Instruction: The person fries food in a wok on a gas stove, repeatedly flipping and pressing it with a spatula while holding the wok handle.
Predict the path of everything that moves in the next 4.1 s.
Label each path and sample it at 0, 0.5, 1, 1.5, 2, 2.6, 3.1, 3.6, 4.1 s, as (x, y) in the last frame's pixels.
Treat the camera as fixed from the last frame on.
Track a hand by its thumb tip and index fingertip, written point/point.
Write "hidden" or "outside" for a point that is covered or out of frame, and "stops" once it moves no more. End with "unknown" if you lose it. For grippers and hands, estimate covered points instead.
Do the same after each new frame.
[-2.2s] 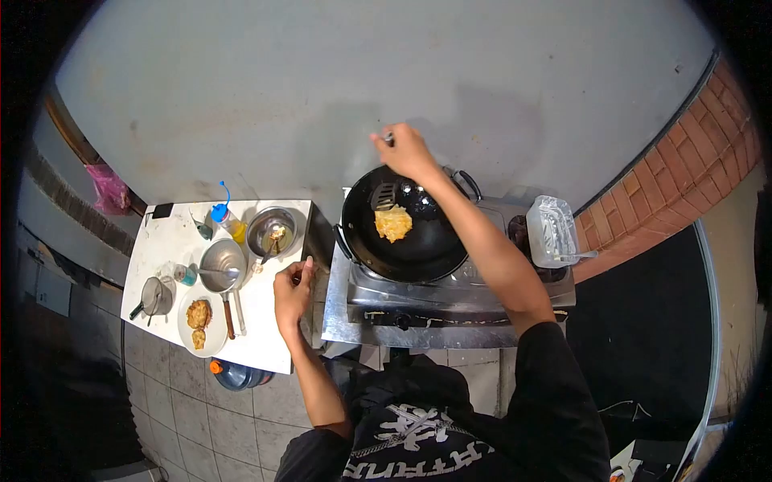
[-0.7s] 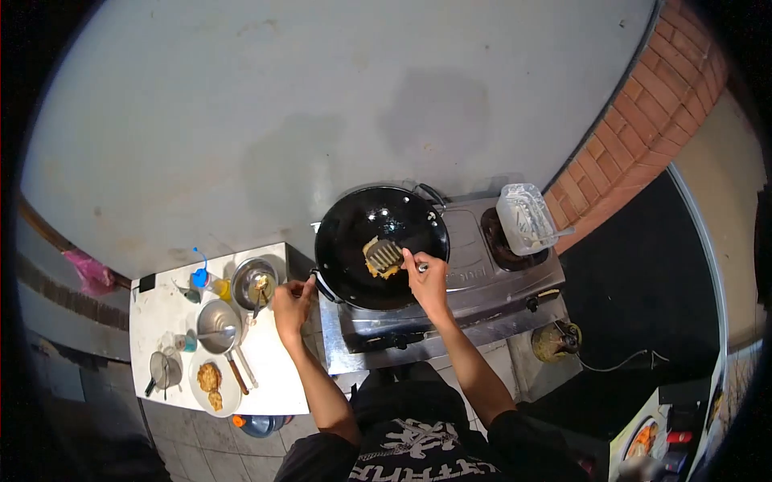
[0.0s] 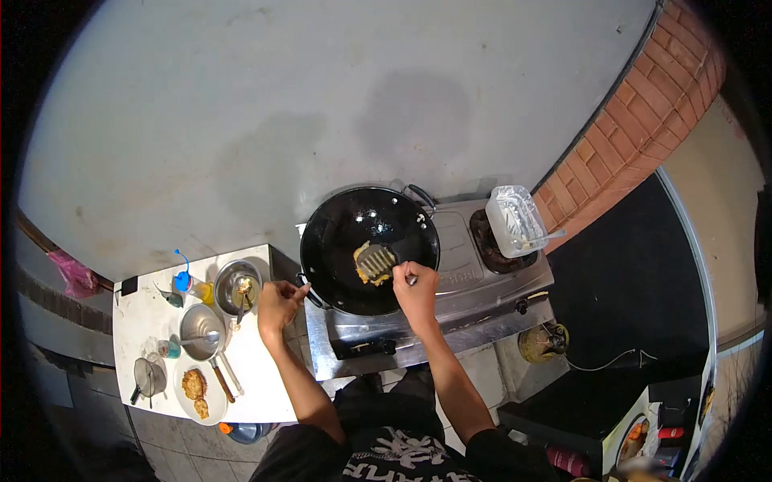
right hand: (400, 265)/(401, 274) (397, 253)/(399, 262) (400, 253)/(405, 269) (402, 243)/(400, 263) (399, 249)/(409, 259) (401, 251)/(402, 264) (410, 251)/(406, 268) (400, 252)/(410, 265) (401, 252)/(409, 265)

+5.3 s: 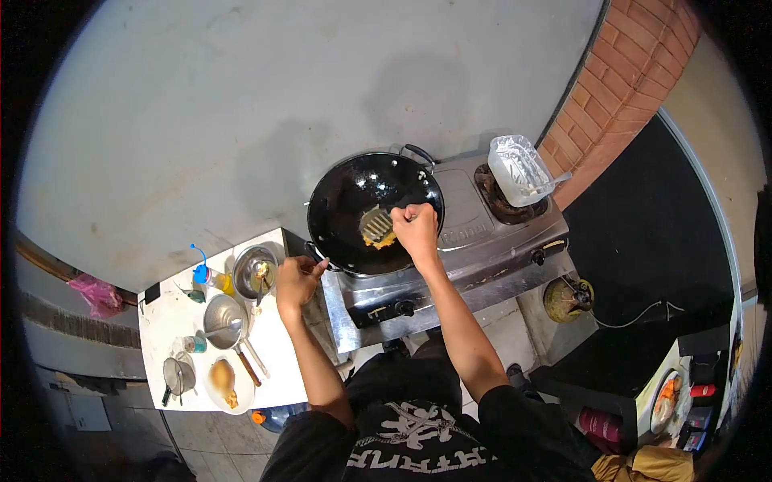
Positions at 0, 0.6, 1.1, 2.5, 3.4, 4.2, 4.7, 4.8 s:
black slotted spatula: (390, 221) (396, 215) (391, 215) (394, 215) (407, 207) (402, 207) (402, 200) (404, 195)
right hand: (398, 211)/(406, 225) (414, 191)/(413, 214) (401, 191)/(403, 213) (407, 201)/(415, 213) (414, 191)/(420, 209) (403, 203)/(410, 212) (411, 176)/(413, 188) (416, 170)/(416, 179)

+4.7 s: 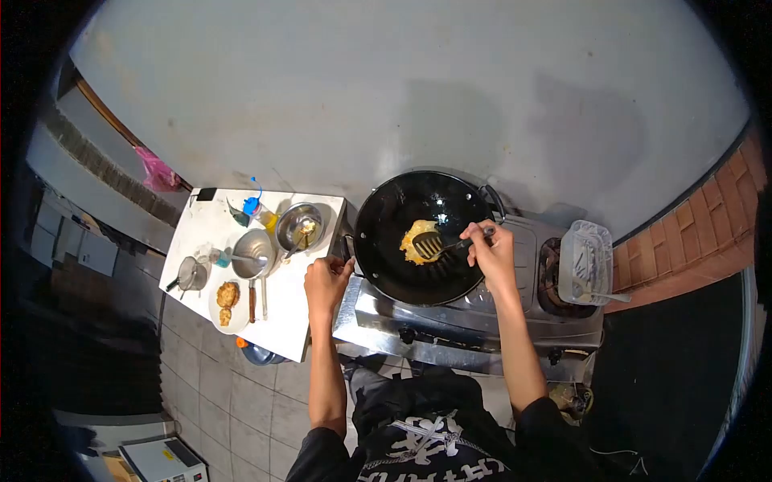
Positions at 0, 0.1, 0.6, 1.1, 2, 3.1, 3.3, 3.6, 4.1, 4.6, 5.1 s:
right hand: (471, 225)/(466, 238) (478, 221)/(473, 231) (475, 222)/(471, 228) (476, 217)/(470, 230) (493, 247)/(479, 255) (461, 249)/(457, 257) (462, 248)/(458, 255) (476, 243)/(464, 256) (467, 242)/(458, 255) (466, 239)/(460, 253) (458, 246)/(455, 253)

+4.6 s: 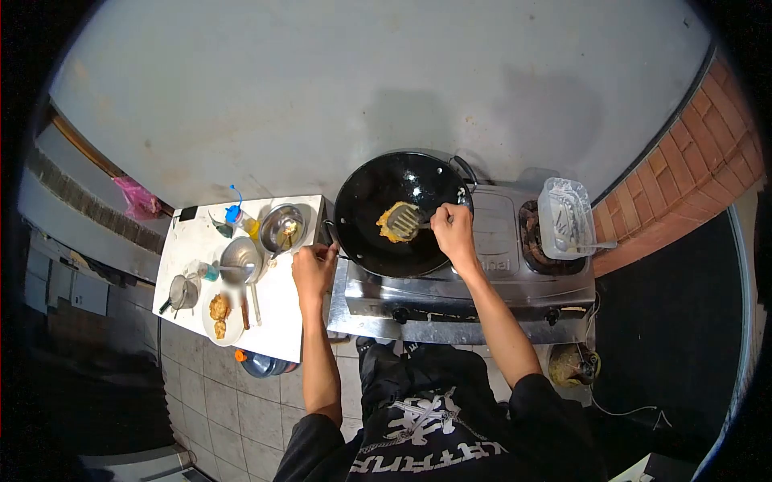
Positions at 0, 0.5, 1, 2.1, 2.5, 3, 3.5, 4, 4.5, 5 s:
black slotted spatula: (421, 224) (418, 226) (426, 224) (425, 245) (423, 243) (437, 247) (408, 233) stops
left hand: (336, 246)/(328, 251) (334, 245)/(325, 251) (334, 244)/(321, 252) (343, 231)/(330, 230) (345, 238)/(331, 234) (343, 242)/(332, 240) (336, 238)/(325, 244) stops
right hand: (441, 207)/(438, 222) (434, 213)/(433, 222) (446, 221)/(438, 229) (440, 259)/(426, 258) (444, 263)/(426, 264) (462, 258)/(446, 262) (417, 228)/(411, 241) (418, 220)/(422, 236) (418, 228)/(422, 238) (417, 228)/(418, 241)

